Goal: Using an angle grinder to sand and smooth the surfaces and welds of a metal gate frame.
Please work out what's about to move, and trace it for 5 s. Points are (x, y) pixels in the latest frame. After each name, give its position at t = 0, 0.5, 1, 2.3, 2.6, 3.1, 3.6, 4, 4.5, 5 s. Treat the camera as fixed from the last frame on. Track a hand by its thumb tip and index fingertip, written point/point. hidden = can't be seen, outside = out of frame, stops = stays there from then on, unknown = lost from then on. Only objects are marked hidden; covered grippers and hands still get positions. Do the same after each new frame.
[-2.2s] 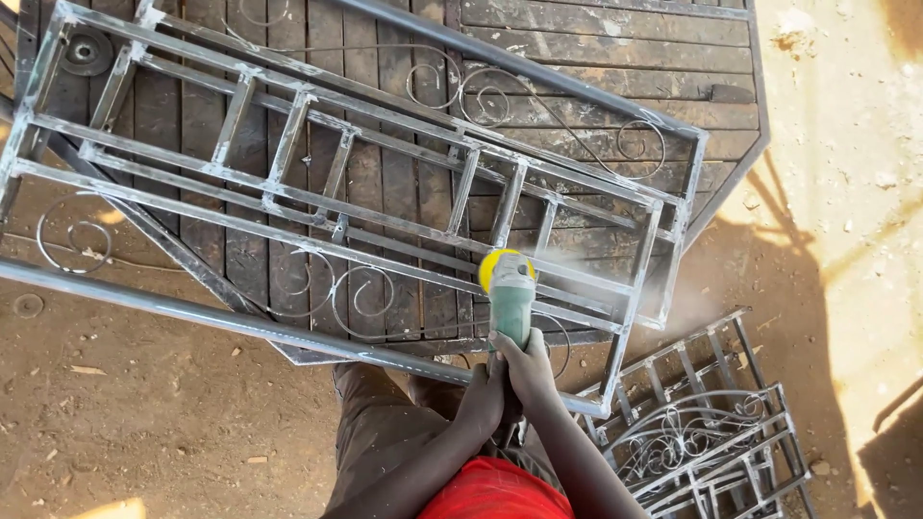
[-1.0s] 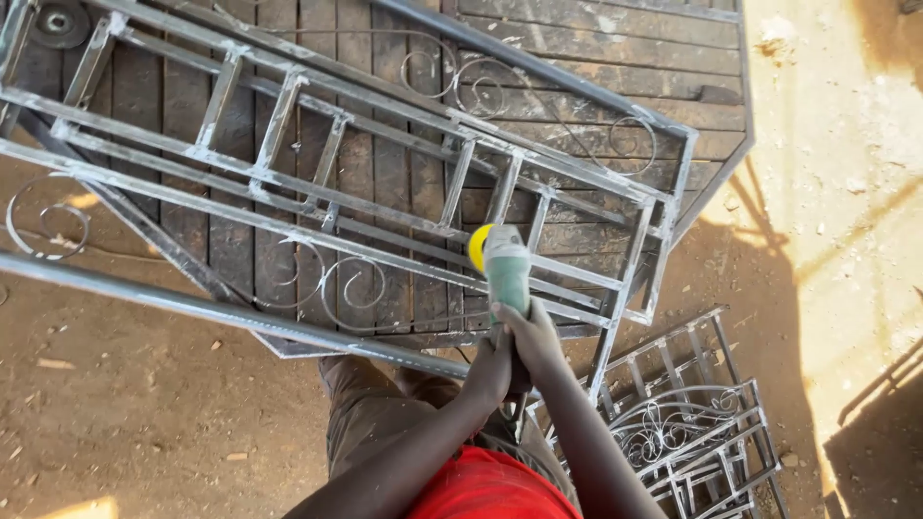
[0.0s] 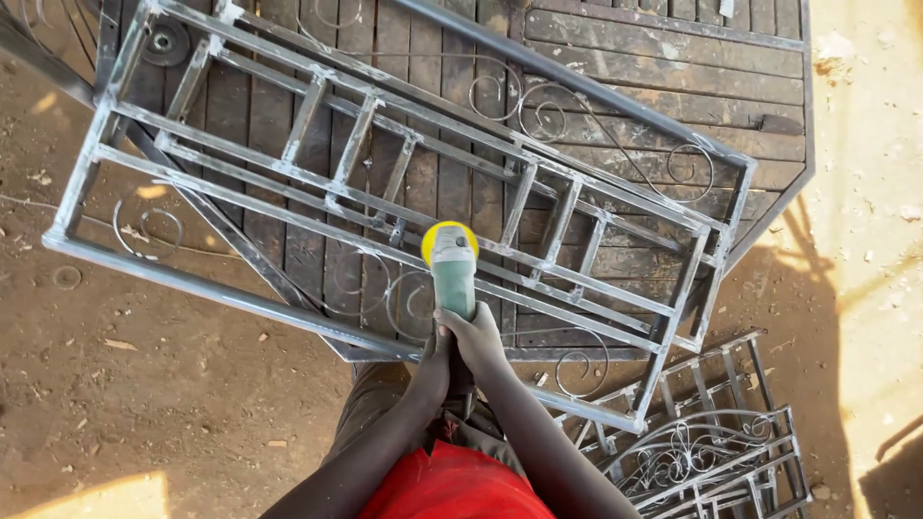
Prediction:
green angle grinder with yellow disc: (454, 285) (514, 300) (401, 269) (434, 286) (374, 264) (381, 252) (473, 284) (542, 290) (550, 285) (550, 286)
metal gate frame with scrollwork: (392, 226) (392, 226) (392, 226) (392, 226) (401, 222) (421, 225) (481, 222) stops
left hand: (457, 305)/(447, 324) (489, 325)/(479, 342) (389, 309)/(403, 311) (166, 216)/(128, 224) (78, 223)/(77, 236) (109, 224)/(107, 239) (191, 222)/(151, 217) (500, 313)/(484, 315) (517, 330)/(502, 327) (528, 322)/(513, 337)
right hand: (434, 312)/(459, 314) (472, 299)/(489, 315) (383, 302)/(406, 295) (407, 297)/(421, 301) (346, 276)/(363, 281) (354, 264)/(372, 270) (452, 294)/(458, 299) (512, 289)/(523, 305) (515, 287)/(533, 305) (518, 285)/(532, 303)

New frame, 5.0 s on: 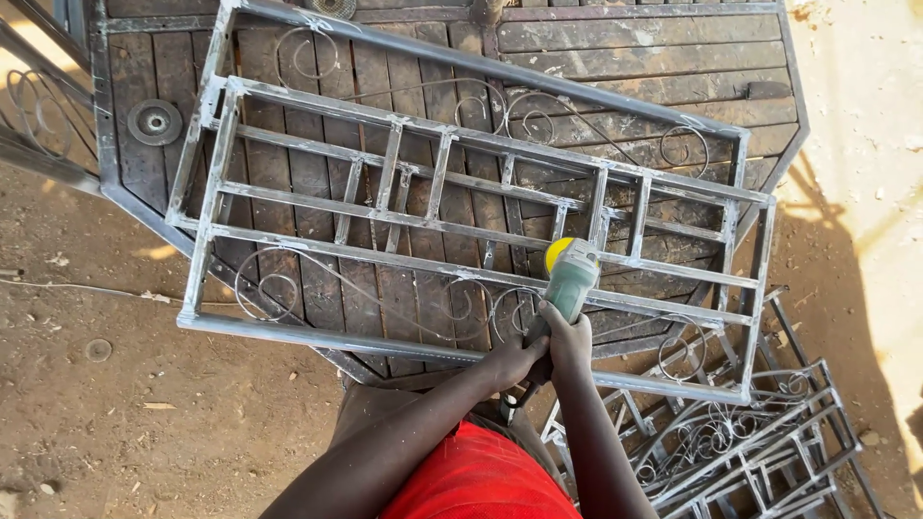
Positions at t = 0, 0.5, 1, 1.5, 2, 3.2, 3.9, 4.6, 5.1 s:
green angle grinder with yellow disc: (565, 296) (540, 292) (557, 303) (505, 287) (471, 278) (362, 254) (236, 234) (323, 251) (271, 237)
left hand: (550, 335)/(538, 349) (540, 330)/(527, 347) (546, 338)/(535, 355) (507, 324)/(499, 337) (485, 313)/(476, 328) (351, 288)/(371, 308) (238, 276)/(281, 288) (312, 284)/(334, 315) (273, 275)/(302, 294)
right hand: (534, 301)/(551, 314) (508, 305)/(532, 313) (522, 310)/(544, 323) (473, 307)/(501, 310) (449, 304)/(474, 302) (331, 272)/(357, 273) (195, 260)/(237, 251) (294, 273)/(321, 276) (234, 261)/(266, 255)

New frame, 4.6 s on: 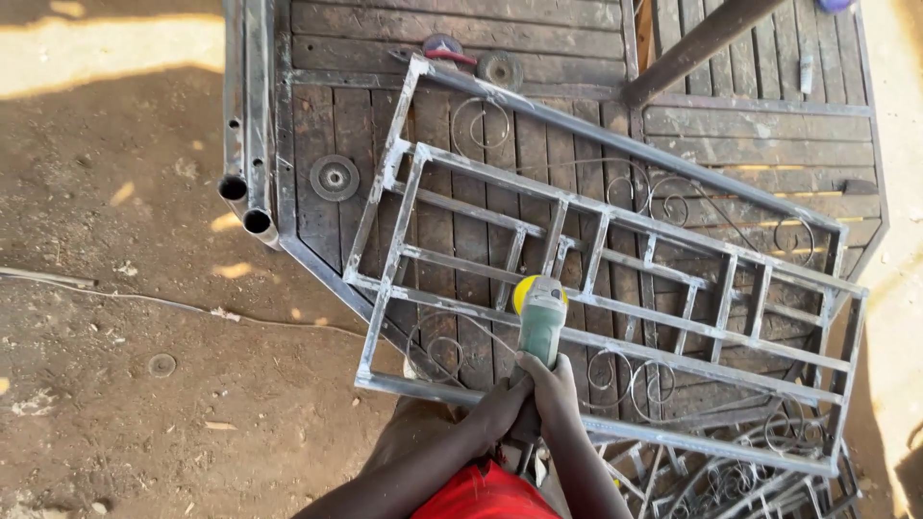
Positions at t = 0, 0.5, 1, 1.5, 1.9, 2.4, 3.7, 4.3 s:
green angle grinder with yellow disc: (539, 334) (485, 315) (475, 317) (556, 373) (609, 389) (618, 391) (588, 402) (586, 402)
left hand: (536, 369)/(543, 395) (488, 352)/(498, 367) (480, 354)/(491, 369) (568, 449)/(569, 432) (570, 476)/(567, 425) (565, 469)/(574, 428) (561, 463)/(559, 440) (558, 464)/(558, 439)
right hand: (521, 357)/(532, 356) (470, 343)/(482, 333) (462, 344)/(472, 337) (544, 407)/(555, 397) (596, 383)/(589, 389) (608, 389)/(597, 387) (579, 390)/(562, 397) (576, 390)/(557, 399)

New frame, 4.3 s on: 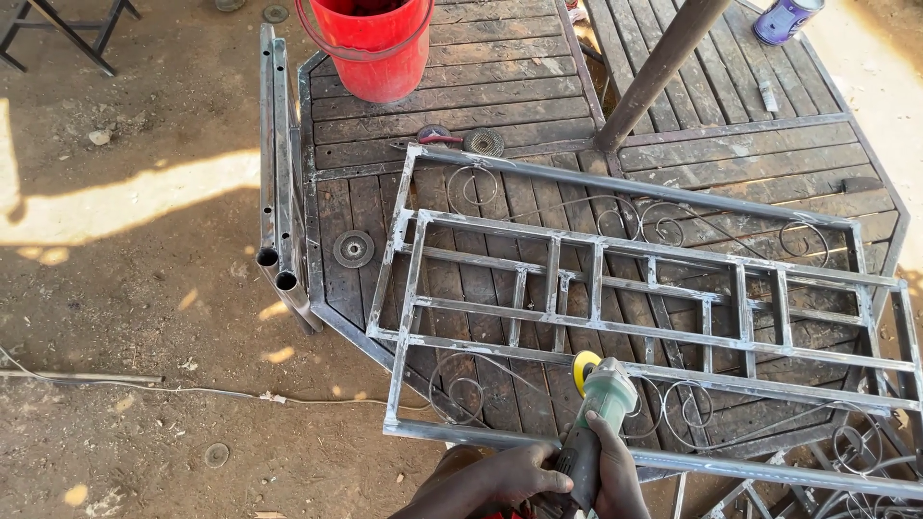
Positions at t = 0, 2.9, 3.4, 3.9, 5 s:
green angle grinder with yellow disc: (597, 421) (609, 445) (601, 435) (607, 429) (604, 424)
right hand: (589, 413)/(574, 426) (596, 444)/(579, 451) (590, 431)/(578, 435) (590, 430)/(567, 440) (589, 431)/(571, 438)

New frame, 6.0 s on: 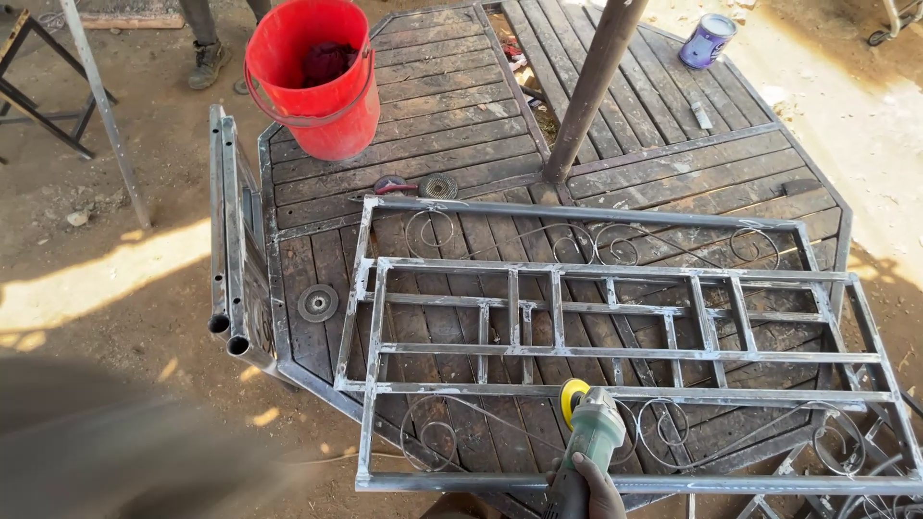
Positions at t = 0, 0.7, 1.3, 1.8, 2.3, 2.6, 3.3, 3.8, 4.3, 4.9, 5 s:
green angle grinder with yellow disc: (590, 444) (601, 435) (626, 447) (672, 451) (690, 455) (628, 443) (875, 432) (751, 398) (793, 415) (660, 403) (666, 393)
left hand: (326, 430)/(362, 430) outside/(560, 497) outside/(581, 515) outside outside (678, 516)/(668, 518) (652, 500)/(643, 508) (668, 481)/(655, 491) (640, 484)/(630, 496) (695, 480)/(659, 472) (701, 478)/(670, 471)
right hand: (577, 452)/(567, 454) (599, 445)/(577, 438) (635, 453)/(604, 447) (670, 466)/(649, 462) (675, 484)/(689, 470) (631, 480)/(646, 466) (847, 436)/(860, 442) (741, 430)/(759, 420) (772, 430)/(782, 433) (647, 425)/(651, 429) (654, 424)/(657, 426)

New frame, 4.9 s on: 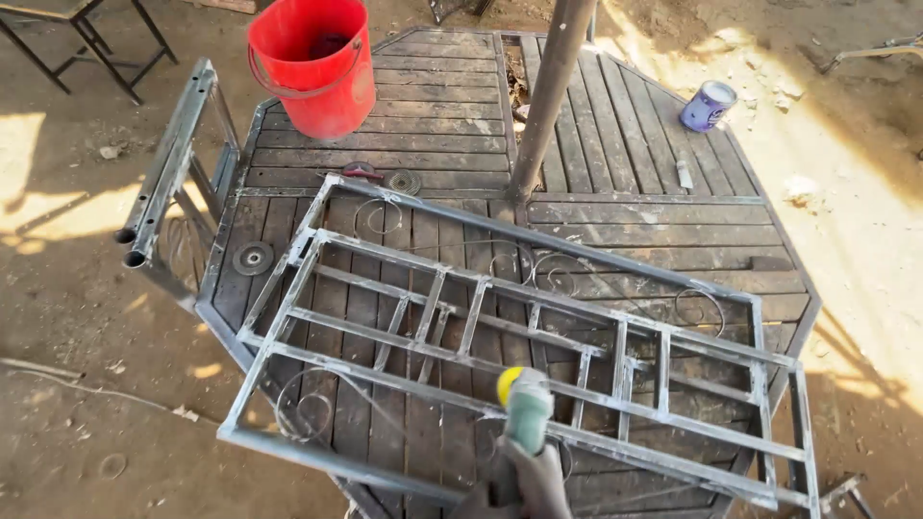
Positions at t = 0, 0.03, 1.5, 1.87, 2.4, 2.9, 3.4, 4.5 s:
green angle grinder with yellow disc: (526, 425) (534, 417) (594, 475) (582, 468) (446, 417) (433, 342) (413, 347) (427, 315)
left hand: (530, 510)/(509, 498) (535, 509)/(517, 498) outside unknown
right hand: (502, 441)/(510, 449) (510, 442)/(518, 448) (596, 476)/(564, 478) (574, 476)/(546, 484) (425, 444)/(440, 435) (402, 358)/(420, 360) (391, 369)/(407, 365) (406, 330)/(417, 334)

